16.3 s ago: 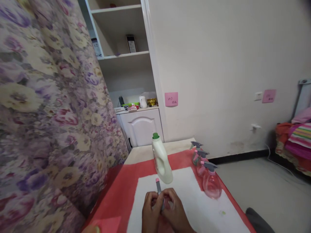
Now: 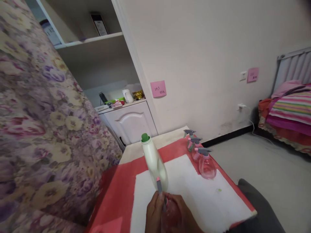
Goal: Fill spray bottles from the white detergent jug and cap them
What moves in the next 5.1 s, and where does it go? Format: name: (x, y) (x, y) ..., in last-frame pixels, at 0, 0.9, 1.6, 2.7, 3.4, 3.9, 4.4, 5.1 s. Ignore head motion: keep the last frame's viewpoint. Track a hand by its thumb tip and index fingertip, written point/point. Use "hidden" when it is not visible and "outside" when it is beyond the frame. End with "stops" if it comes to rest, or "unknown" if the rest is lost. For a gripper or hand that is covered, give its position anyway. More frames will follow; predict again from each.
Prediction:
gray and pink trigger spray head: (160, 190) (160, 192) (160, 192) (161, 190) (160, 189) (155, 191) (144, 194) (131, 205)
clear pink spray bottle: (171, 216) (169, 209) (170, 210) (170, 207) (169, 207) (170, 213) (171, 216) (172, 219)
left hand: (165, 193)/(167, 199) (163, 197)/(164, 196) (161, 197)/(164, 195) (162, 196)/(166, 194) (162, 196)/(164, 193) (156, 194)/(163, 193) (141, 203)/(151, 194) (136, 216)/(137, 203)
right hand: (170, 229)/(168, 195) (160, 202)/(162, 204) (161, 206)/(160, 206) (163, 205)/(163, 201) (162, 206)/(159, 201) (166, 232)/(163, 194) (168, 223)/(171, 199) (170, 226)/(172, 198)

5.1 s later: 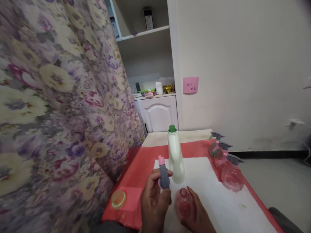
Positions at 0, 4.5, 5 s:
clear pink spray bottle: (185, 205) (181, 122) (180, 121)
right hand: (183, 210)/(188, 188) (189, 123)/(178, 114) (190, 122)/(177, 114)

